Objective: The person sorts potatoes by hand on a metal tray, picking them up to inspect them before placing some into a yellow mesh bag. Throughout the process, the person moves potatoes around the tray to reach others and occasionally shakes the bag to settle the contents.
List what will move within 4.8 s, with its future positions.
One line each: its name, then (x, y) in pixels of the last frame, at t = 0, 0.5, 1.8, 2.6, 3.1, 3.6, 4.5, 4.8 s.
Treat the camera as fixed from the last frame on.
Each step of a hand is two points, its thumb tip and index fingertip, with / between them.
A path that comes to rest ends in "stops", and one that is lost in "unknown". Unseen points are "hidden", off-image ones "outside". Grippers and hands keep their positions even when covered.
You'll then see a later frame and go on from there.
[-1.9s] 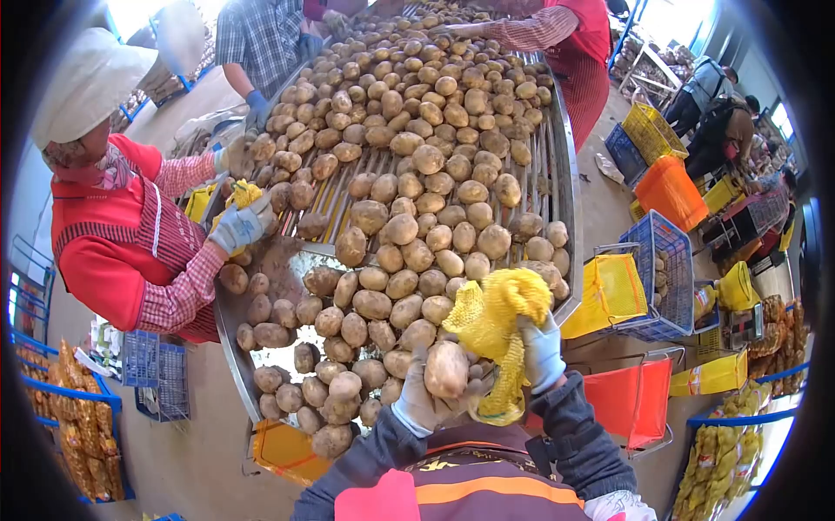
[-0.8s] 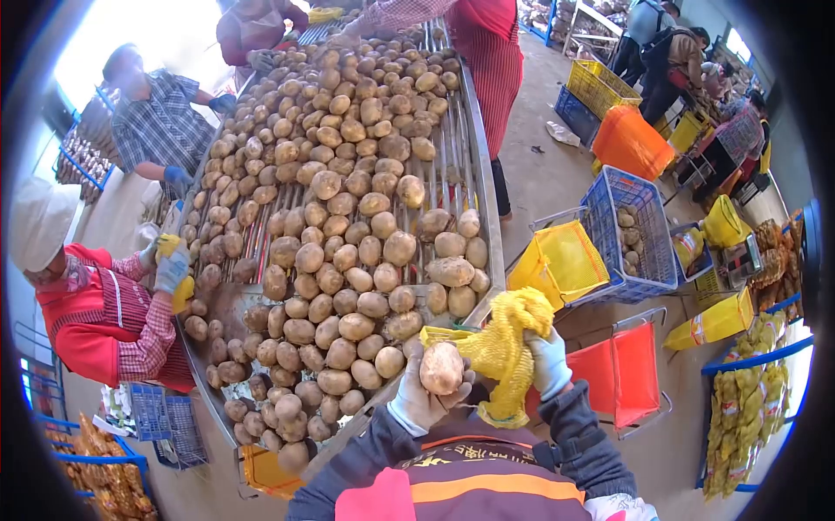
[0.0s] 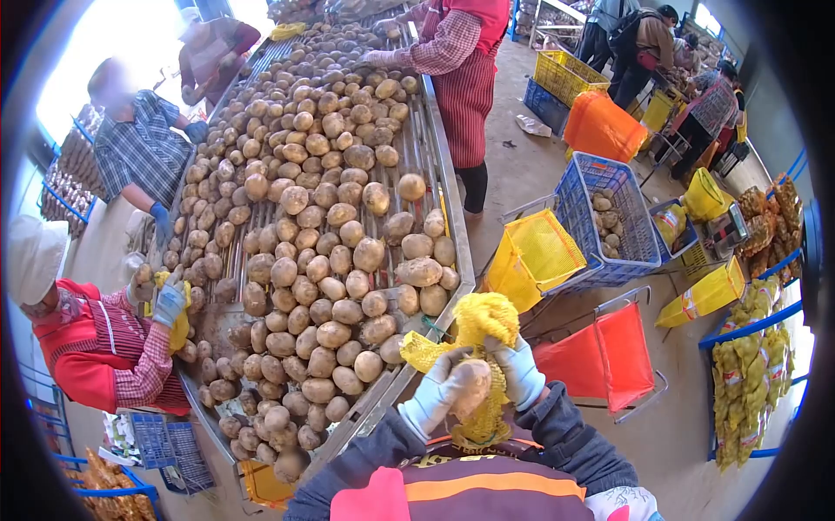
yellow mesh bag: (480, 341) (493, 338) (463, 344) (463, 344) hidden hidden hidden hidden
pale oval potato: (470, 384) (444, 374) (452, 373) hidden hidden hidden hidden hidden
left hand: (464, 367)/(471, 354) (424, 355)/(454, 350) (442, 368)/(449, 357) (418, 408)/(422, 397) (320, 435)/(291, 420) (296, 451)/(269, 429) (274, 433)/(258, 426) (287, 447)/(270, 439)
right hand: (489, 338)/(484, 319) (504, 340)/(503, 318) (489, 339)/(479, 336) (523, 275)/(512, 270) (322, 416)/(292, 389) (291, 427)/(269, 419) (219, 405)/(202, 394) (215, 394)/(204, 387)

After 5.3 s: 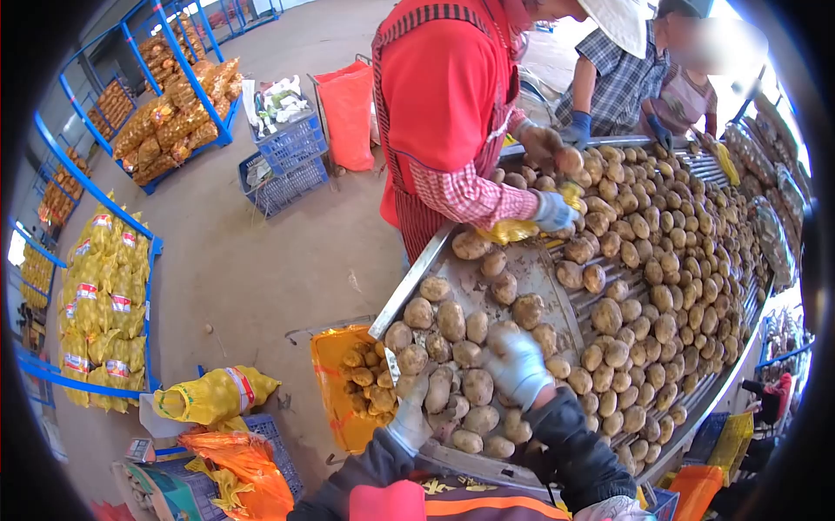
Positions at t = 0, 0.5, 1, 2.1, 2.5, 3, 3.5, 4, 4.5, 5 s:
pinkish-brown potato: (438, 389) (483, 420) (516, 450) hidden hidden hidden hidden hidden hidden hidden
round tan potato: hidden hidden hidden hidden (572, 424) (565, 423) (530, 435) (527, 441) (532, 445) (534, 443)
left hand: (419, 374)/(443, 370) (475, 390)/(501, 421) (521, 446)/(518, 457) (489, 475)/(504, 451) (458, 444)/(473, 423) (479, 412)/(484, 382) (514, 412)/(534, 416) (523, 411)/(537, 411) (527, 409)/(544, 426) (520, 408)/(545, 419)
right hand: (484, 364)/(491, 339) (499, 424)/(496, 402) (522, 467)/(532, 436) (543, 453)/(570, 426) (494, 462)/(498, 441) (564, 414)/(567, 411) (541, 435)/(548, 416) (534, 419)/(533, 404) (554, 417)/(551, 409) (524, 453)/(543, 422)

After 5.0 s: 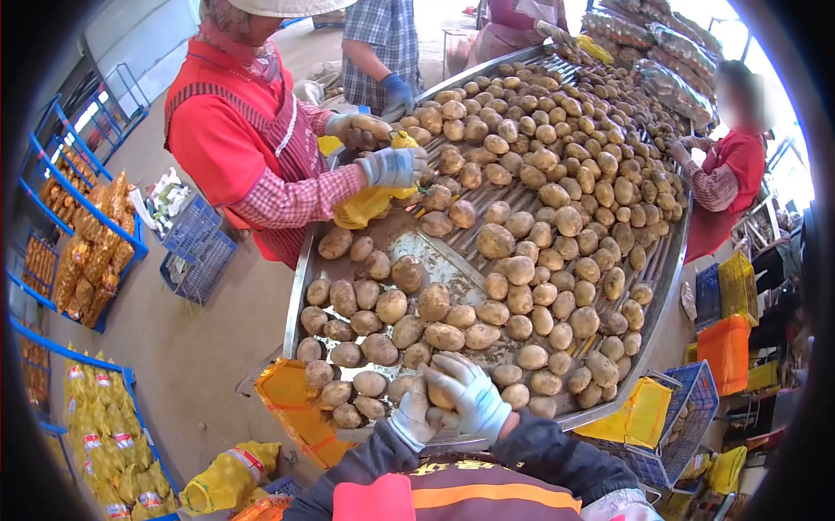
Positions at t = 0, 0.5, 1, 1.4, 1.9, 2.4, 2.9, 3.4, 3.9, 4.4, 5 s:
round tan potato: (441, 393) (452, 385) (452, 417) (394, 374) (509, 390) (513, 390) hidden hidden hidden hidden hidden
large oblong potato: (335, 244) (335, 244) (335, 244) (335, 244) (335, 244) (335, 244) (335, 244) (335, 244) (327, 261) (389, 339) (446, 395)
left hand: (414, 366)/(453, 366) (426, 366)/(462, 376) (440, 385)/(460, 400) (373, 354)/(403, 361) (495, 373)/(502, 367) (505, 426)/(519, 408) (419, 432)/(424, 408) (356, 389)/(344, 368) (362, 368)/(342, 340) (356, 344)/(363, 327) (427, 360)/(460, 363)
right hand: (436, 406)/(435, 369) (476, 353)/(468, 344) (510, 388)/(530, 355) (445, 411)/(443, 378) (535, 368)/(508, 363) (646, 401)/(643, 395) (434, 413)/(424, 376) (404, 321)/(400, 294) (326, 271)/(320, 249) (390, 298)/(373, 320) (423, 355)/(421, 348)

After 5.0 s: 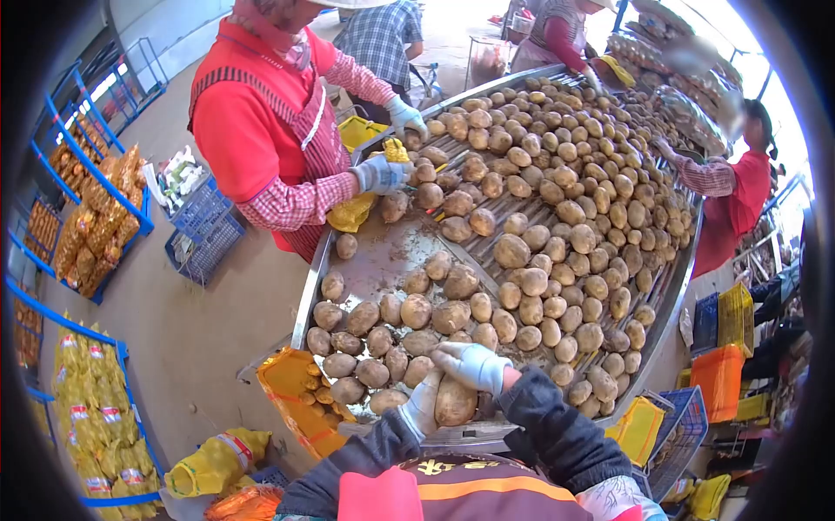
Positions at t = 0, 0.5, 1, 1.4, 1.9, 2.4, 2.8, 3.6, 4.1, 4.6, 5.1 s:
large oblong potato: (455, 397) (463, 389) (453, 379) (453, 382) (462, 375) (462, 385) (470, 388) (471, 380) (478, 389) (626, 425) hidden
left hand: (440, 362)/(471, 367) (441, 355)/(470, 362) (432, 351)/(468, 358) (434, 356)/(462, 363) (439, 350)/(457, 351) (443, 357)/(466, 359) (455, 364)/(476, 366) (448, 349)/(482, 363) (464, 357)/(487, 369) (492, 389)/(496, 392) (453, 421)/(462, 395)
right hand: (439, 356)/(435, 350) (478, 333)/(465, 327) (442, 377)/(449, 347) (458, 354)/(455, 341) (484, 357)/(465, 343) (473, 363)/(467, 349) (483, 372)/(475, 360) (483, 373)/(476, 357) (495, 358)/(488, 352) (630, 422)/(622, 410) (518, 406)/(532, 376)

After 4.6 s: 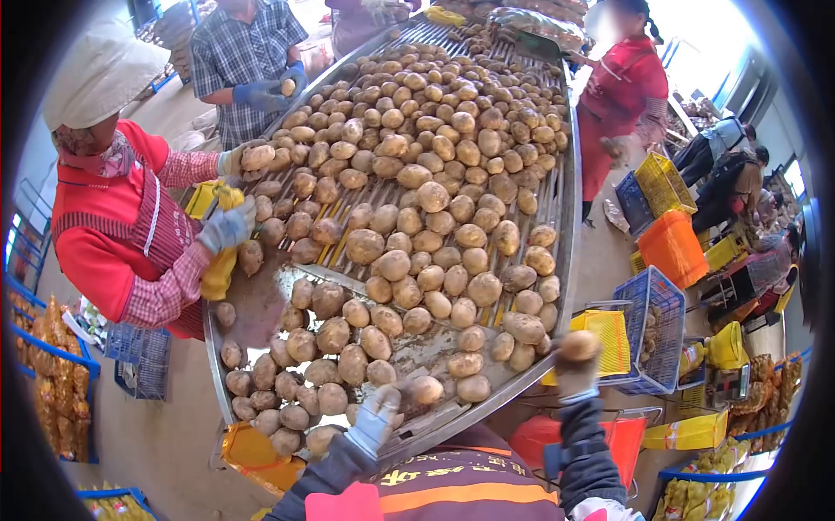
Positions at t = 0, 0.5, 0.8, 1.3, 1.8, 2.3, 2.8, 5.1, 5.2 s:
dark muddy potato: (518, 277) (518, 277) (518, 277) (514, 279) (515, 277) (548, 285) hidden hidden hidden
brown oval potato: hidden hidden hidden hidden hidden hidden hidden (525, 302) (578, 322)
left hand: (391, 391)/(404, 388) (384, 430)/(379, 403) (362, 428)/(358, 407) (360, 425)/(360, 407) (360, 424)/(359, 409) (360, 421)/(360, 405) (360, 422)/(361, 408) (360, 424)/(357, 416) (359, 423)/(356, 416)
right hand: (576, 349)/(564, 339) (435, 391)/(434, 357) (476, 324)/(468, 306) (524, 279)/(500, 274) (531, 286)/(511, 264) (570, 283)/(551, 274) (597, 308)/(607, 299) (510, 323)/(506, 308) (584, 320)/(571, 313)

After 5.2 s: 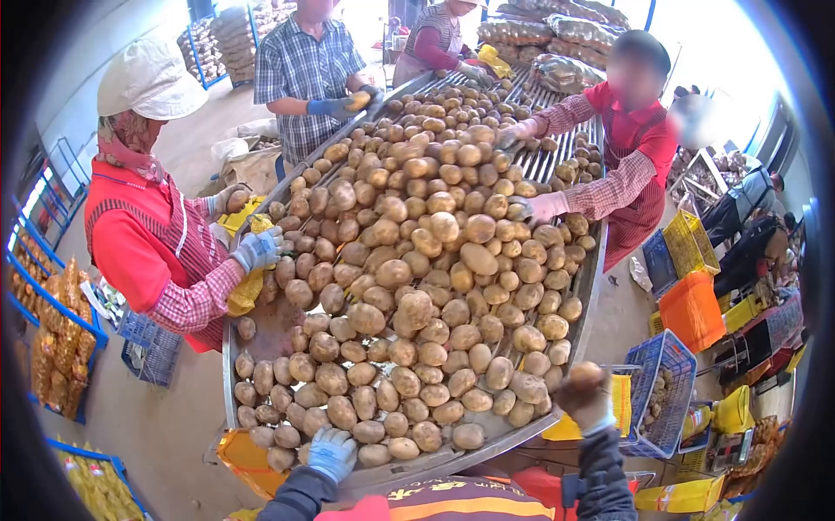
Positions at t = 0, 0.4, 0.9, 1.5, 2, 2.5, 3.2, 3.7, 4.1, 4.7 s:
left hand: (355, 451)/(354, 443) (356, 449)/(353, 441) (350, 456)/(346, 446) (276, 391)/(251, 369) (314, 461)/(298, 428) (310, 452)/(287, 424) (314, 462)/(306, 439) (258, 447)/(248, 431) (274, 421)/(270, 405) (264, 430)/(255, 414)
right hand: (588, 383)/(576, 376) (653, 356)/(652, 350) (375, 440)/(352, 409) (289, 411)/(280, 395) (267, 399)/(253, 381) (341, 468)/(318, 445) (283, 390)/(265, 363) (316, 470)/(301, 456) (344, 449)/(321, 416) (359, 426)/(349, 407)

